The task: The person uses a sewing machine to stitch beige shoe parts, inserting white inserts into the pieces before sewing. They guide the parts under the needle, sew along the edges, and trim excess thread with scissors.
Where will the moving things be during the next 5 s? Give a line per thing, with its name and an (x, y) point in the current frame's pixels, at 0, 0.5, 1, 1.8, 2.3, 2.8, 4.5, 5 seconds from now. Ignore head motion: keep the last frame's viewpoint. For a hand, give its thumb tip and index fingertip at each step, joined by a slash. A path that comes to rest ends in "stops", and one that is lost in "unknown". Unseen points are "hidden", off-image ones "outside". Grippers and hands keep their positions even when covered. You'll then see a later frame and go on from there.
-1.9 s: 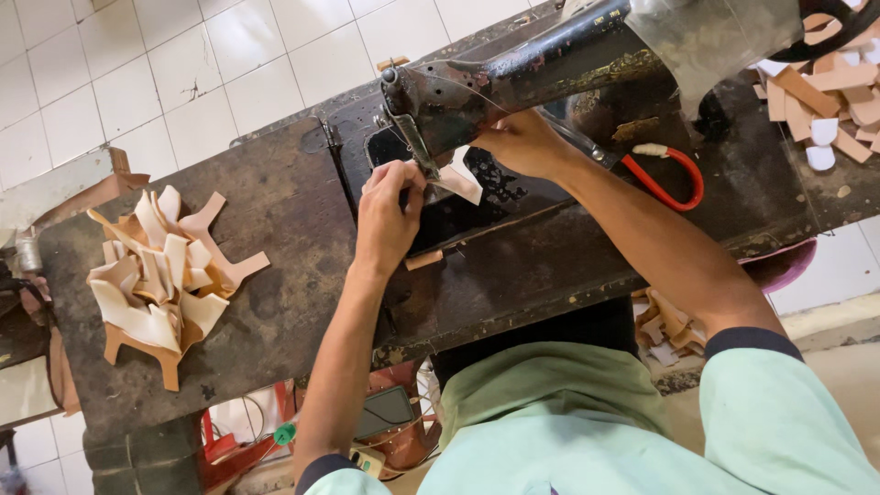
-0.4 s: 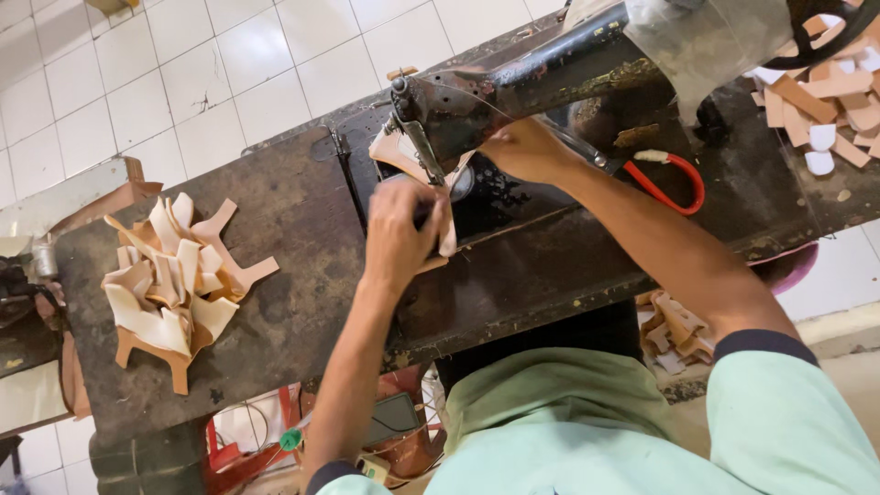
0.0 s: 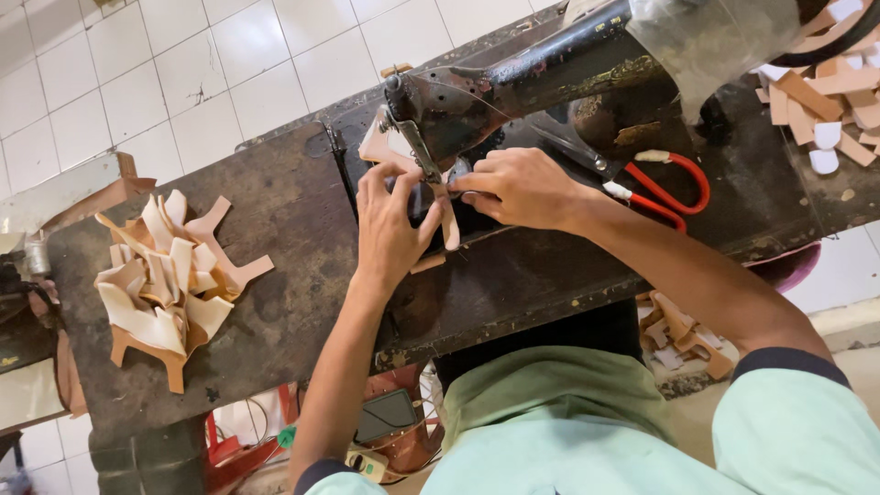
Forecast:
beige Y-shaped shoe part: (401, 155) (391, 135) (375, 104) (359, 120) (340, 212) (435, 299) (472, 228) (469, 212)
left hand: (439, 205)/(419, 173) (440, 212)/(418, 166) (431, 202)/(421, 164) (430, 192)/(421, 174) (429, 202)/(416, 178) (437, 221)/(428, 195) (435, 207)/(408, 170) (428, 190)/(408, 163)
right hand: (469, 204)/(456, 187) (470, 203)/(454, 187) (465, 191)/(458, 180) (461, 158)/(450, 151) (461, 160)/(452, 155) (463, 157)/(455, 155) (475, 200)/(462, 187) unknown

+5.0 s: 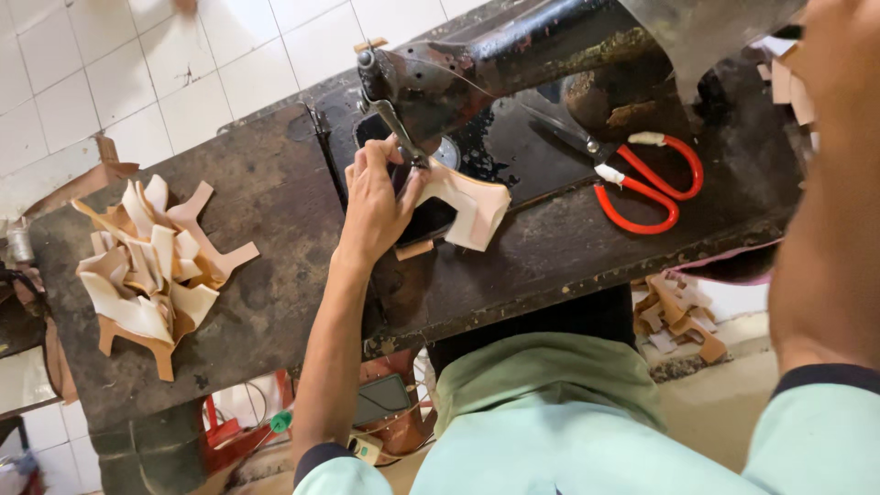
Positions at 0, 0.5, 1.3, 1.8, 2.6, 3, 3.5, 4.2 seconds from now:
beige Y-shaped shoe part: (461, 197) (462, 185) (449, 193) (399, 226) (373, 185) (373, 186) (372, 185) (375, 166)
small white insert: hidden hidden hidden hidden (463, 173) (441, 181) (436, 178) (432, 167)
left hand: (418, 174)/(397, 146) (420, 176)/(397, 175) (424, 214)/(413, 228) (371, 235)/(367, 252) (439, 205)/(428, 192) (446, 209)/(434, 200) (437, 212)/(437, 180) (431, 215)/(436, 164)

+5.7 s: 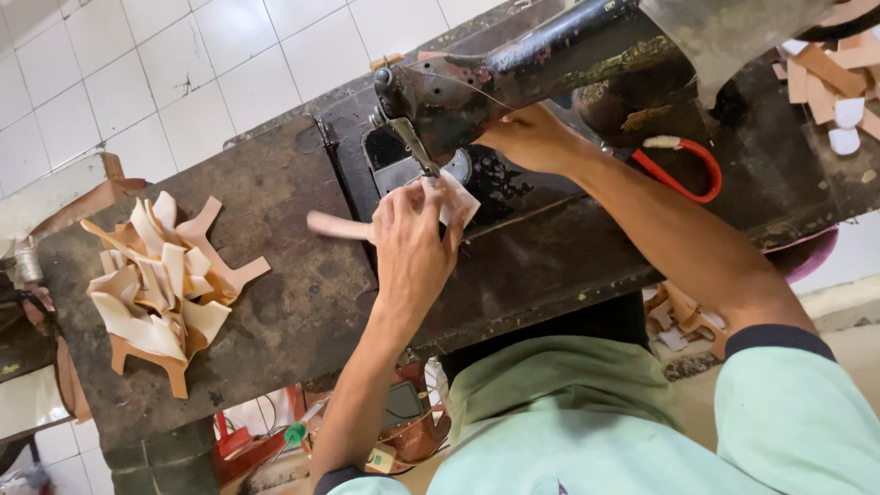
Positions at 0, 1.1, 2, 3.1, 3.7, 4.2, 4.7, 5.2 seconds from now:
beige Y-shaped shoe part: (429, 209) (494, 179) (408, 154) (420, 206) (384, 180) (370, 149) stops
beige Y-shaped shoe part: (144, 338) (144, 338) (144, 338) (144, 338) (144, 338) (144, 338) (144, 338) (161, 304)
left hand: (459, 216)/(437, 182) (434, 204)/(417, 188) (423, 189)/(415, 164) (453, 209)/(427, 188) (432, 201)/(411, 173) (419, 178)/(404, 168) (378, 205)/(351, 183) (169, 293)/(121, 330)
right hand: (465, 134)/(460, 138) (467, 140)/(461, 148) (456, 132)/(448, 141) (457, 136)/(452, 142) (457, 135)/(454, 138) outside unknown

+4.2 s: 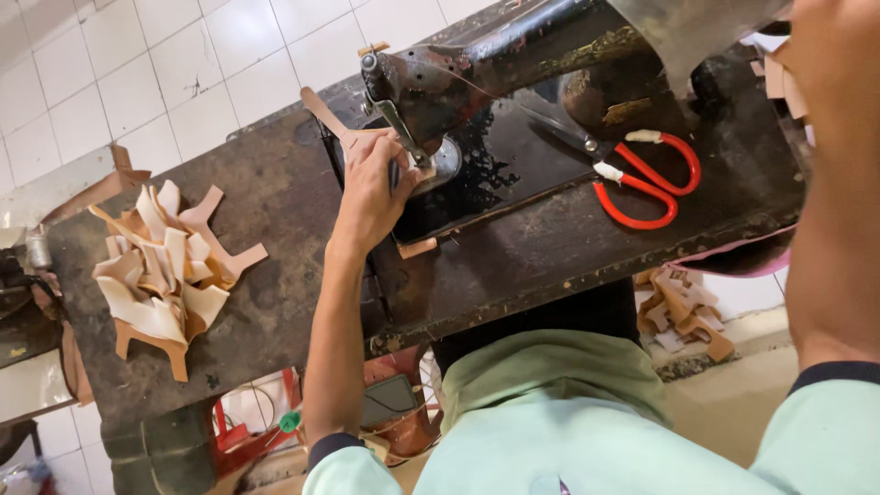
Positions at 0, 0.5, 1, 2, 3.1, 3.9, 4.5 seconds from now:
beige Y-shaped shoe part: (147, 325) (147, 325) (163, 292) (461, 213) (481, 236) (496, 233) (484, 215)
left hand: (414, 172)/(400, 161) (374, 198)/(348, 175) (172, 283)/(125, 317) (473, 231)/(463, 206) (464, 230)/(456, 219) (457, 226)/(459, 219) (452, 227)/(455, 213)

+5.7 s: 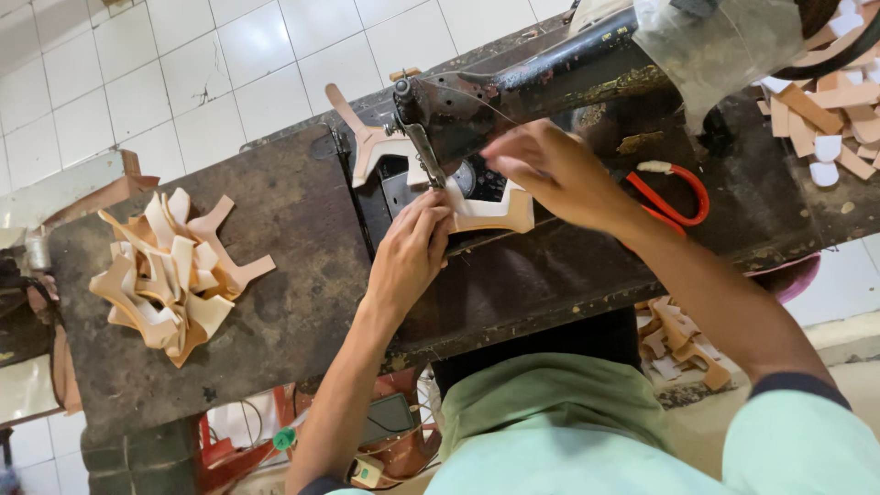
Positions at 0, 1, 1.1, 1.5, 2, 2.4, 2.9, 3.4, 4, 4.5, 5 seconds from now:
beige Y-shaped shoe part: (381, 144) (353, 117) (355, 108) (343, 111) (357, 85) hidden hidden hidden hidden hidden hidden
beige Y-shaped shoe part: (487, 216) (477, 194) (477, 194) (477, 194) (477, 194) (484, 171) (490, 167) (491, 184) (479, 199) (477, 197) (471, 214)
red-handled scissors: (634, 180) (534, 192) (528, 184) (532, 185) (626, 185) (636, 180) stops
left hand: (447, 225)/(444, 212) (400, 135)/(403, 119) (404, 132)/(402, 105) (397, 117)/(399, 102) (388, 163)/(386, 151) (454, 199)/(451, 172) (476, 196)/(465, 164) (482, 208)/(479, 188) (484, 227)/(485, 195) (477, 227)/(476, 198) (451, 227)/(453, 209)
right hand: (503, 164)/(496, 155) (521, 220)/(540, 169) (518, 212)/(536, 174) (519, 205)/(547, 190) (598, 216)/(624, 156) (482, 201)/(473, 172) (482, 185)/(481, 165) (498, 184)/(500, 171) (484, 148)/(481, 147) (480, 159)/(482, 163) (490, 194)/(507, 182)

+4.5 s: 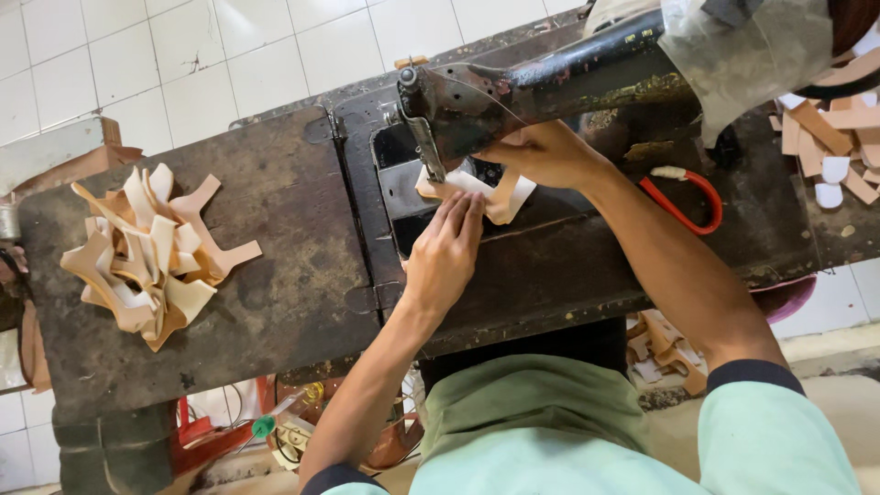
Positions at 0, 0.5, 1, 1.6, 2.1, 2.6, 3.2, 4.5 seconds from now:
beige Y-shaped shoe part: (476, 194) (468, 211) (463, 206) (457, 199) (455, 187) (459, 170) (482, 155) (392, 211)
left hand: (473, 223)/(474, 193) (446, 222)/(450, 204) (459, 243)/(456, 220) (453, 239)/(456, 211) (438, 226)/(453, 193) (423, 214)/(440, 192) (439, 199)/(430, 189) (443, 215)/(431, 208)
right hand: (480, 153)/(482, 157) (489, 191)/(507, 179) (502, 234)/(493, 224) (501, 234)/(491, 221) (501, 225)/(483, 202) (491, 230)/(467, 212) (472, 231)/(451, 213) (462, 144)/(449, 133)

